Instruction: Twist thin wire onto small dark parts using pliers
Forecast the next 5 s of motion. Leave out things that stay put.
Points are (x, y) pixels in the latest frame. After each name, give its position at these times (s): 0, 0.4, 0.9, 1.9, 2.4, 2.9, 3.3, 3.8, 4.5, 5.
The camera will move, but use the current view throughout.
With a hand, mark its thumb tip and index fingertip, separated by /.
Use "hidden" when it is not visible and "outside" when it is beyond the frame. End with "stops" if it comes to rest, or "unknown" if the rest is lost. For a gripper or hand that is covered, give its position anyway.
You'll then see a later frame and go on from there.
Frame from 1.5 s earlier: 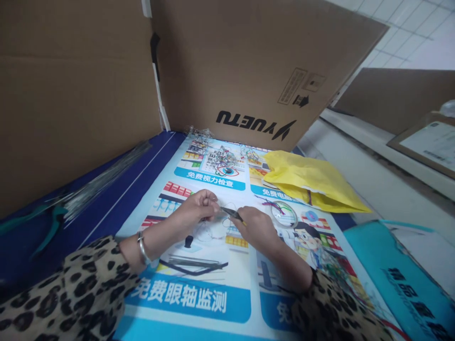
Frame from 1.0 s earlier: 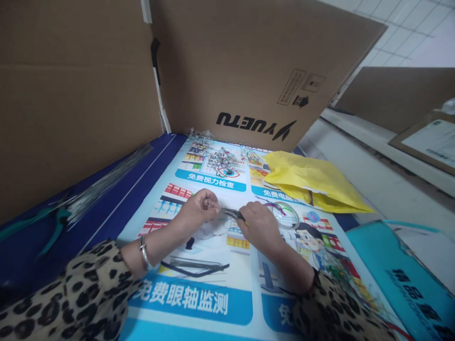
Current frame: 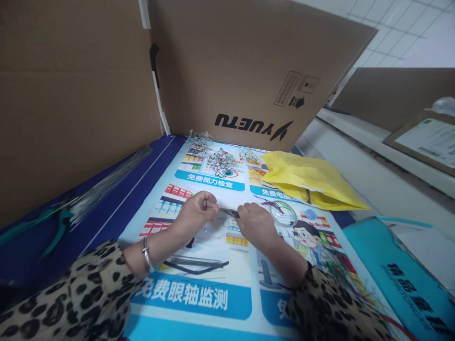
yellow-handled needle-nose pliers: (235, 214) (239, 210) (247, 206) (243, 210) (245, 206) (246, 205) (247, 201) (247, 203) (247, 205) (243, 208)
thin looped wire piece: (215, 216) (218, 214) (218, 209) (219, 213) (225, 216) (227, 219) (228, 222) (227, 222) (229, 222) (226, 229)
left hand: (221, 209)/(216, 203) (221, 210)/(216, 204) (217, 203)/(214, 200) (218, 207)/(214, 202) (224, 214)/(219, 210) (223, 214)/(216, 209) (224, 215)/(219, 210) (223, 215)/(218, 209) (229, 217)/(225, 212) (231, 216)/(225, 222)
right hand: (238, 216)/(240, 216) (237, 213)/(242, 215) (237, 209)/(241, 214) (229, 222)/(239, 217) (236, 212)/(235, 209) (236, 215)/(236, 215) (239, 213)/(242, 210) (240, 218)/(238, 206) (234, 219)/(238, 216) (231, 221)/(235, 220)

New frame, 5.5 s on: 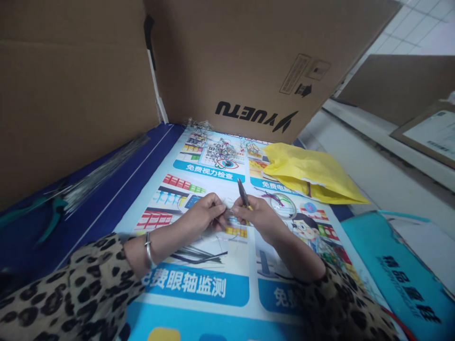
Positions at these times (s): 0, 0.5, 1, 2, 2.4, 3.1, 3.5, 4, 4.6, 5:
yellow-handled needle-nose pliers: (245, 199) (245, 199) (244, 199) (240, 203) (240, 205) (243, 200) (237, 202) stops
thin looped wire piece: (225, 222) (225, 225) (227, 231) (227, 233) (228, 231) (226, 217) (219, 208) stops
left hand: (228, 206)/(222, 210) (232, 211)/(226, 211) (233, 217)/(226, 222) (227, 224)/(228, 226) (229, 223)/(227, 226) (226, 211)/(224, 215) (222, 199)/(221, 202) stops
right hand: (233, 208)/(237, 211) (234, 211)/(236, 210) (233, 211)/(234, 211) (234, 215)/(236, 215) (235, 213)/(236, 216) (236, 206)/(235, 208) (241, 205)/(241, 204) (245, 203)/(244, 202) stops

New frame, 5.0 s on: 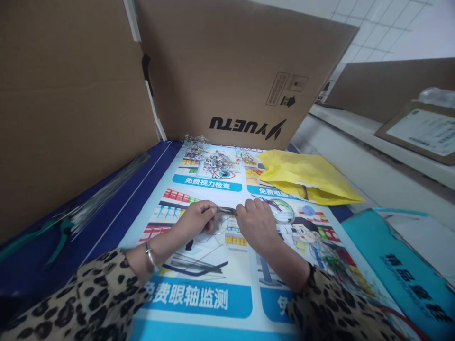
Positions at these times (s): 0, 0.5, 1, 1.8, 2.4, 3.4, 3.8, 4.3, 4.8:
left hand: (219, 209)/(217, 214) (220, 214)/(218, 219) (221, 211)/(216, 216) (218, 211)/(217, 216) (215, 213)/(215, 217) (217, 215)/(215, 220) stops
right hand: (242, 212)/(241, 214) (240, 214)/(239, 216) (233, 219)/(238, 218) (240, 214)/(240, 215) (241, 215)/(240, 216) (237, 219)/(240, 219) (241, 217)/(241, 217) (243, 219)/(241, 220) (239, 220)/(240, 219)

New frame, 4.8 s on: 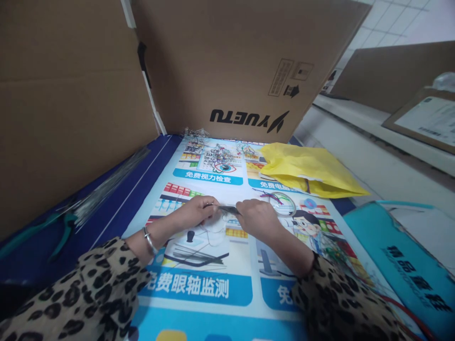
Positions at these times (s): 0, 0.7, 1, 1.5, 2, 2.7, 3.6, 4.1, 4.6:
left hand: (220, 208)/(217, 214) (221, 208)/(217, 202) (221, 211)/(217, 204) (221, 213)/(216, 204) (221, 213)/(215, 205) (220, 213)/(216, 207) (220, 207)/(217, 200) (220, 207)/(219, 199) (219, 203)/(215, 197)

